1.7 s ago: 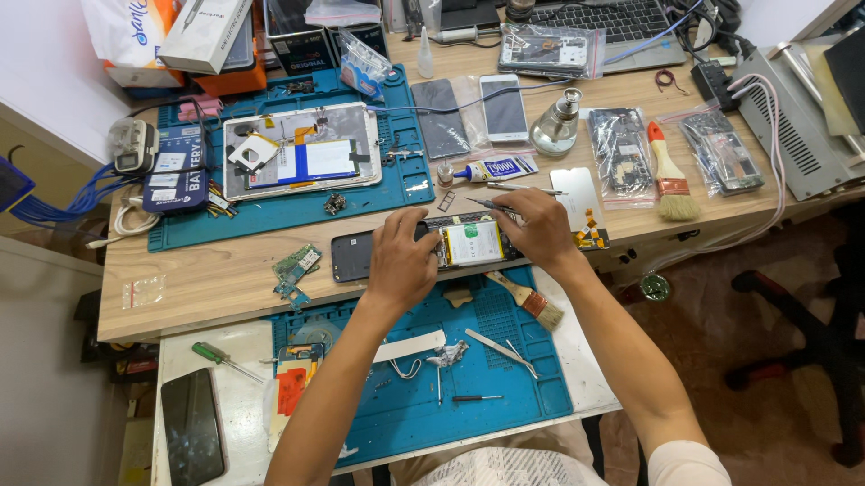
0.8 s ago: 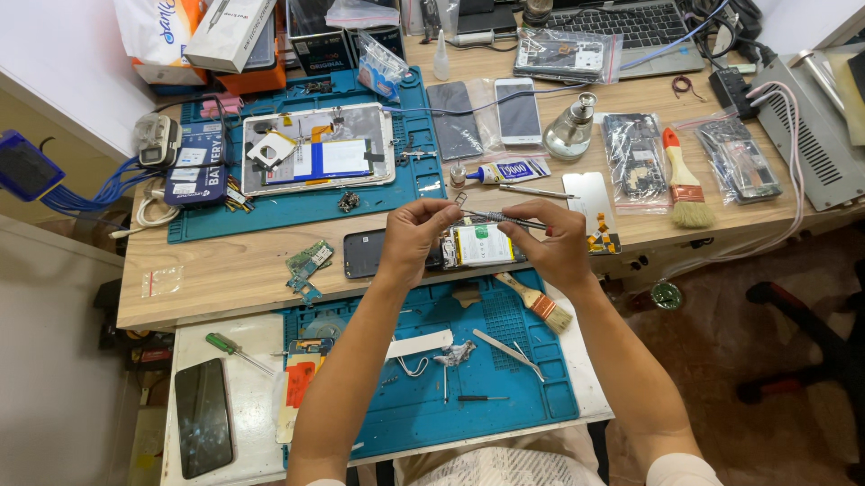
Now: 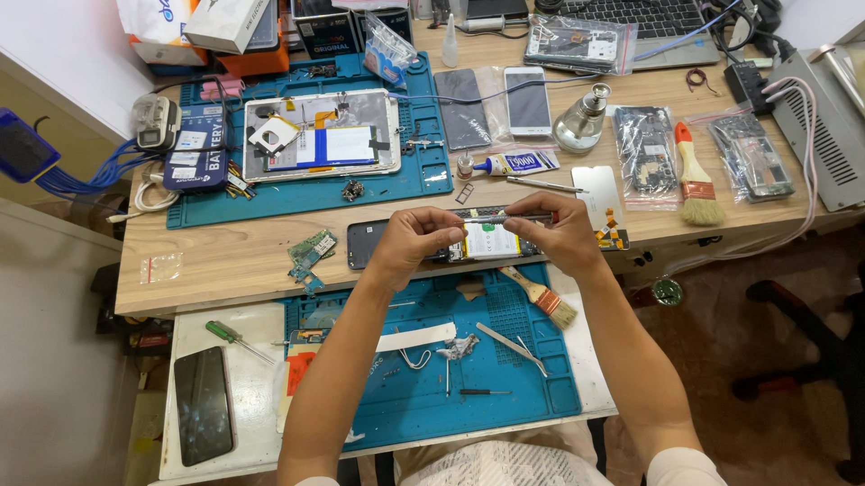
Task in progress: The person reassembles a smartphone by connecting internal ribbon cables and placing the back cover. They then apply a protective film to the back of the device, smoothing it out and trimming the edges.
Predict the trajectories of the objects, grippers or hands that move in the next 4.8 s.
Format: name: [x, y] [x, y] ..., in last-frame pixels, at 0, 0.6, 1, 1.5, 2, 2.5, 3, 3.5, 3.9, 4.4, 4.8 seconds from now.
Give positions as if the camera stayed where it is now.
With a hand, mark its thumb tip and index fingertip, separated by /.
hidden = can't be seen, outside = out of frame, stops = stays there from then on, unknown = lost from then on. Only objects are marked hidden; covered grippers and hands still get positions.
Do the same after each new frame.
silver precision screwdriver with red cap: [497, 217] [475, 200] [474, 200] [471, 201] hidden hidden hidden [526, 187] [542, 203] stops
black-blue Honda phone back cover: [370, 244] [370, 244] [370, 244] [370, 244] [370, 244] [370, 244] [370, 244] [370, 244] [370, 244] [362, 257] [407, 221]
left hand: [469, 236]/[466, 222] [477, 266]/[459, 236] [484, 268]/[459, 235] [484, 268]/[458, 235] [482, 268]/[458, 235] [482, 268]/[458, 234] [483, 270]/[459, 236] [482, 267]/[460, 230] [470, 316]/[447, 313] [511, 316]/[502, 317] [512, 281]/[511, 267]
right hand: [507, 225]/[506, 208] [480, 206]/[476, 203] [475, 206]/[471, 206] [471, 207]/[472, 207] [460, 206]/[462, 199] [458, 202]/[478, 196] [461, 205]/[473, 203] [535, 196]/[532, 191] [468, 216]/[468, 204] [376, 269]/[329, 218] [419, 248]/[385, 199]

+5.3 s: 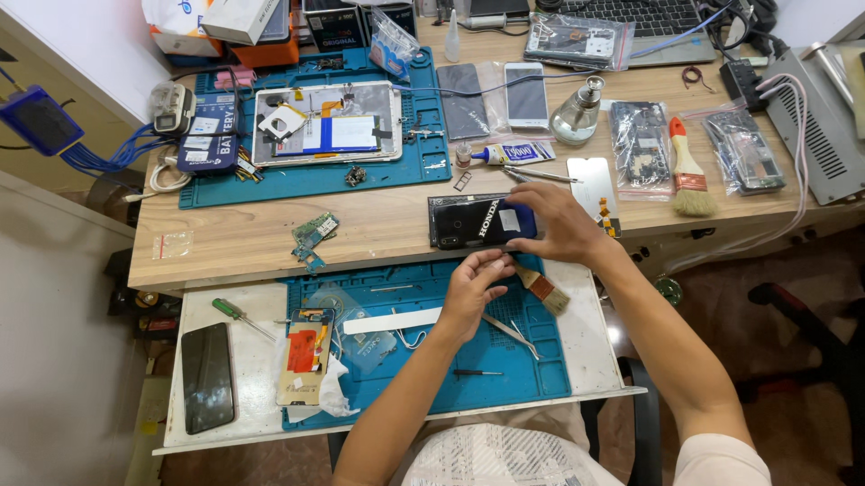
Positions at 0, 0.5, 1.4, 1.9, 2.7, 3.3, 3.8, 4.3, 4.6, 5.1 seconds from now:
black-blue Honda phone back cover: [484, 221] [478, 223] [467, 240] [458, 240] [467, 283] [474, 298] [456, 266] [458, 268] [460, 267] [469, 274]
opened smartphone with OG Plus screen film: [473, 201] [473, 201] [471, 248] [462, 251] [477, 299] [476, 319] [461, 291] [467, 290] [472, 288] [484, 294]
left hand: [501, 262]/[502, 251] [490, 260]/[488, 250] [485, 249]/[477, 254] [472, 254]/[465, 251] [471, 304]/[468, 286] [471, 314]/[471, 262] [442, 271]/[449, 239] [444, 274]/[451, 243] [452, 274]/[451, 243] [505, 299]/[445, 249]
right hand: [506, 243]/[507, 200] [500, 249]/[500, 212] [486, 283]/[488, 219] [502, 242]/[494, 218] [515, 291]/[500, 281] [506, 302]/[503, 270] [504, 314]/[498, 281] [506, 295]/[496, 275] [510, 295]/[497, 277] [483, 320]/[499, 264]

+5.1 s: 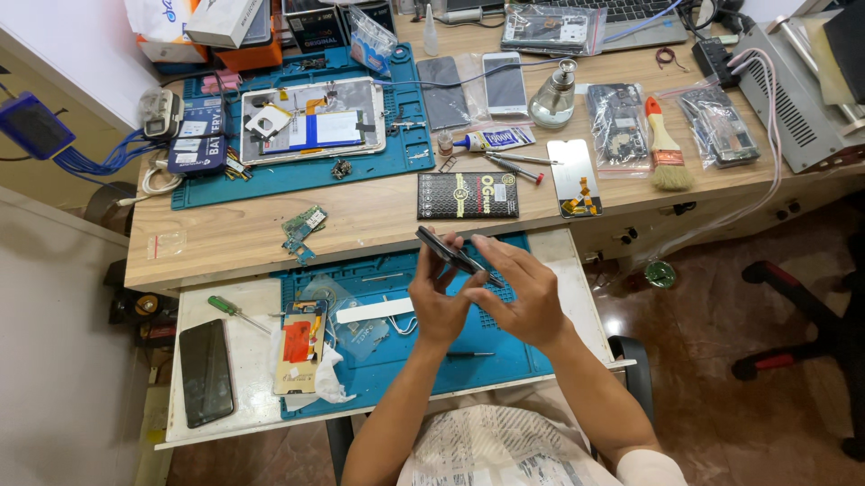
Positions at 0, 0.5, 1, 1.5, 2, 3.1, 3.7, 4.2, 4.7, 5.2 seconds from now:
black-blue Honda phone back cover: [453, 254] [479, 247] [471, 261] hidden hidden [459, 284] [463, 288] [461, 314] [464, 297] [434, 275]
opened smartphone with OG Plus screen film: [453, 254] [478, 279] [472, 297] [476, 301] [485, 266] [466, 288] [469, 291] [468, 314] [471, 301] [446, 275]
left hand: [488, 275]/[429, 231] [459, 273]/[449, 242] [451, 262]/[458, 251] [449, 263]/[458, 254] [448, 286]/[497, 278] [461, 353]/[487, 294] [459, 356]/[487, 299] [461, 359]/[492, 308] [457, 365]/[488, 313] [459, 333]/[474, 268]
right hand: [465, 293]/[477, 239] [498, 258]/[492, 245] [487, 268]/[475, 260] [490, 255]/[476, 259] [492, 211]/[487, 218] [488, 250]/[483, 254] [495, 248]/[485, 245] [464, 285]/[460, 290] [487, 258]/[477, 256] [480, 258]/[474, 204]

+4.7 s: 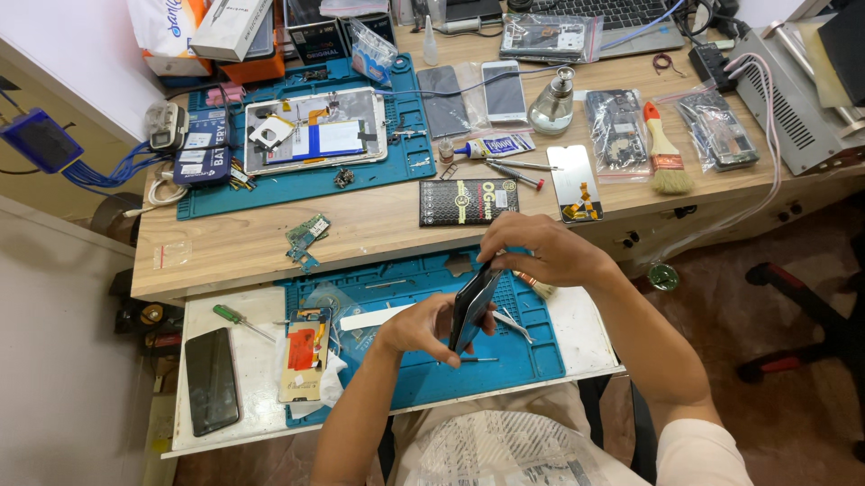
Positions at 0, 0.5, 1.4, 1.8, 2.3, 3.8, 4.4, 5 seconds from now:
black-blue Honda phone back cover: [468, 302] [437, 281] hidden hidden [445, 267] [414, 260] [434, 264] [410, 261]
opened smartphone with OG Plus screen film: [474, 306] [449, 281] [434, 264] [435, 263] [445, 267] [420, 249] [438, 257] [414, 249]
left hand: [461, 370]/[491, 319] [463, 338]/[477, 273] [438, 287]/[431, 226] [436, 276]/[429, 224] [465, 287]/[445, 227] [400, 242]/[412, 218] [438, 261]/[429, 226] [395, 241]/[408, 217]
right hand: [490, 263]/[480, 262] [483, 264]/[476, 211] [459, 325]/[482, 227] [462, 322]/[481, 228] [461, 327]/[475, 235] [500, 288]/[497, 245] [470, 301]/[478, 219] [474, 296]/[479, 282]

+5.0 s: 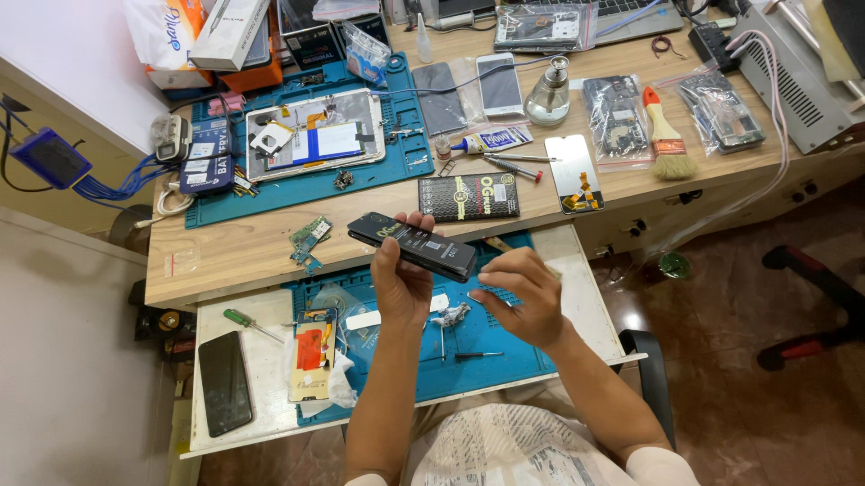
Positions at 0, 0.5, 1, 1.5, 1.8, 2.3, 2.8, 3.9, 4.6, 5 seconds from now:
black-blue Honda phone back cover: [408, 258] [416, 258] [414, 263] [422, 259] [447, 275] [449, 275] [452, 266] [450, 257] [462, 291] [465, 292]
opened smartphone with OG Plus screen film: [412, 246] [421, 247] [418, 249] [426, 250] [451, 271] [453, 269] [453, 259] [453, 249] [464, 291] [471, 290]
left hand: [392, 238]/[405, 214] [400, 240]/[414, 216] [387, 240]/[417, 220] [416, 244]/[412, 219] [462, 275]/[442, 241] [421, 262]/[419, 233] [430, 253]/[421, 237] [447, 252]/[423, 229] [462, 268]/[452, 235] [446, 268]/[432, 230]
right hand: [471, 289]/[475, 276] [468, 280]/[468, 281] [474, 268]/[473, 269] [466, 292]/[478, 256] [470, 305]/[461, 227] [483, 305]/[468, 225] [483, 275]/[481, 244] [468, 271]/[476, 269] [469, 321]/[458, 282] [475, 316]/[464, 285]

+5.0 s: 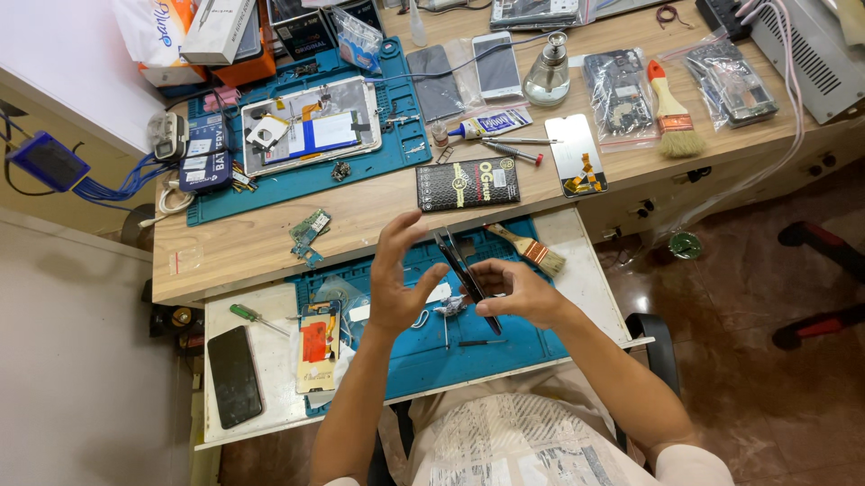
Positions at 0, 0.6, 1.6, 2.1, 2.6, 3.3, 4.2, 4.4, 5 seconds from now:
black-blue Honda phone back cover: [466, 283] [471, 294] [461, 290] [462, 290] [450, 294] [455, 300] hidden hidden [464, 290]
opened smartphone with OG Plus screen film: [472, 281] [476, 292] [469, 286] [470, 287] [458, 309] [461, 308] [452, 324] [459, 313] [469, 300]
left hand: [444, 261]/[428, 223] [456, 284]/[458, 286] [444, 281]/[445, 283] [441, 287]/[443, 270] [415, 285]/[474, 314] [448, 326]/[484, 317] [460, 326]/[483, 320] [454, 328]/[483, 319] [440, 323]/[470, 317]
right hand: [477, 308]/[465, 276] [473, 317]/[459, 283] [478, 317]/[461, 283] [478, 320]/[465, 277] [488, 300]/[474, 274] [480, 296]/[475, 284] [440, 306]/[448, 304] [454, 301]/[456, 294] [501, 264]/[500, 259]

